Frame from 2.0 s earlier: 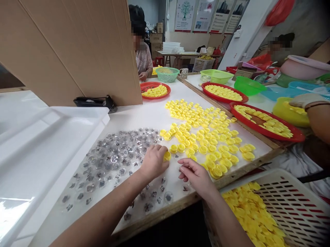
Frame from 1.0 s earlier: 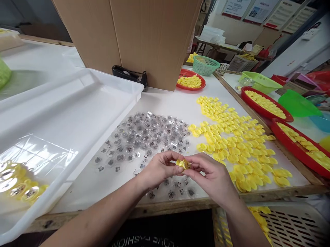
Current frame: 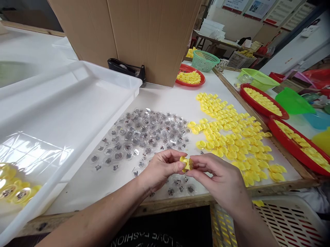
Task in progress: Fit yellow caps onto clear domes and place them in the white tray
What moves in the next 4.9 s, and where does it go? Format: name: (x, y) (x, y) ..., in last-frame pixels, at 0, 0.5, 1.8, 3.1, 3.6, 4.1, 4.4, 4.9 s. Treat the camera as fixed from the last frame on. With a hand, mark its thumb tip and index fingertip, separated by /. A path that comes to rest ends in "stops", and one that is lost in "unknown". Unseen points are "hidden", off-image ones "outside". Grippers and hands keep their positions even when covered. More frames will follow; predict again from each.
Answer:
yellow plastic cap: (185, 163) (182, 158) (181, 160) (50, 162) (34, 188) hidden hidden hidden
clear printed dome: (189, 164) (184, 160) (181, 162) (50, 162) (33, 187) hidden hidden hidden
left hand: (187, 165)/(186, 157) (184, 161)/(184, 152) (185, 167)/(183, 161) (42, 169)/(58, 160) (19, 191)/(49, 182) (50, 155)/(60, 146) (158, 156)/(161, 155) (202, 148)/(204, 141)
right hand: (190, 169)/(189, 162) (186, 163)/(184, 159) (183, 165)/(184, 160) unknown

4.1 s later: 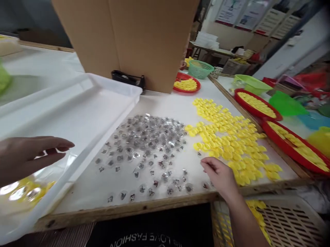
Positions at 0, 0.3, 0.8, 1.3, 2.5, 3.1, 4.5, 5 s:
yellow plastic cap: (198, 146) (198, 146) (199, 145) (178, 159) (172, 166) (170, 164) (39, 173) hidden
clear printed dome: hidden hidden hidden (198, 167) (176, 167) (170, 166) (37, 173) hidden
left hand: (61, 156)/(71, 147) (157, 155)/(159, 154) (199, 149)/(201, 143) (181, 165)/(181, 159) (174, 171)/(174, 157) (173, 169)/(170, 158) (35, 172)/(51, 164) unknown
right hand: (202, 162)/(201, 163) (186, 173)/(185, 173) (182, 182)/(183, 174) (200, 163)/(197, 162) (176, 171)/(172, 163) (174, 169)/(174, 158) unknown

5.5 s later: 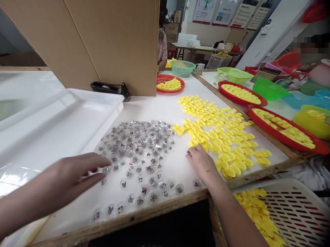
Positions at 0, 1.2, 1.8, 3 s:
yellow plastic cap: hidden (188, 151) (156, 166) (158, 165)
clear printed dome: hidden (194, 165) (161, 166) (160, 167)
left hand: (112, 173)/(119, 167) (184, 156)/(185, 153) (163, 172)/(161, 168) (161, 168)/(160, 160)
right hand: (189, 155)/(188, 155) (196, 163)/(192, 160) (163, 165)/(160, 162) (162, 170)/(160, 161)

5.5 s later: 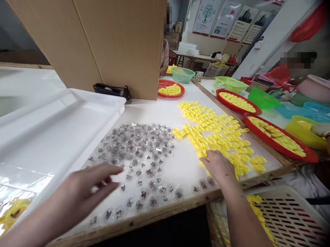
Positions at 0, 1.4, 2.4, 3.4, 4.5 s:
yellow plastic cap: (203, 162) (175, 166) (144, 168) (138, 164) (144, 168)
clear printed dome: hidden hidden hidden (172, 149) (153, 167)
left hand: (126, 182)/(133, 173) (161, 176)/(164, 171) (152, 175)/(151, 167) (148, 172)/(148, 164) (150, 168)/(156, 164)
right hand: (203, 156)/(205, 156) (188, 160)/(177, 156) (171, 154)/(172, 156) (174, 151)/(174, 150) (154, 166)/(153, 163)

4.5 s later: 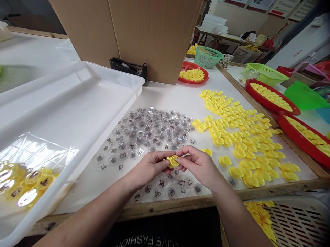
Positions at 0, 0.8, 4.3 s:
left hand: (175, 161)/(180, 157) (175, 165)/(174, 158) (69, 188)/(88, 170)
right hand: (177, 159)/(176, 155) (176, 164)/(172, 157) (222, 154)/(224, 148)

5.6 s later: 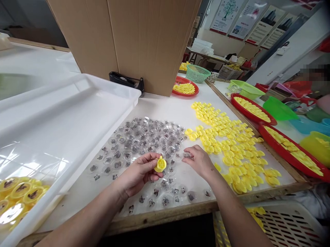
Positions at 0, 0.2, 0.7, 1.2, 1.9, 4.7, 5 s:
yellow plastic cap: (160, 165) (161, 166) (163, 165) (165, 168) (166, 169) hidden hidden
clear printed dome: (187, 156) (190, 160) (168, 165) (167, 168) (168, 170) hidden hidden
yellow plastic cap: (217, 167) (217, 167) (217, 167) (217, 167) (217, 167) (214, 167) (178, 172)
left hand: (159, 162)/(161, 159) (159, 163)/(160, 160) (162, 163)/(164, 160) (166, 166)/(162, 164) (167, 169)/(167, 163) (141, 175)/(141, 166) (181, 170)/(182, 169)
right hand: (184, 158)/(183, 153) (188, 163)/(187, 157) (171, 159)/(170, 158) (171, 172)/(161, 161) (167, 174)/(164, 168) (209, 168)/(210, 164) (177, 177)/(177, 166)

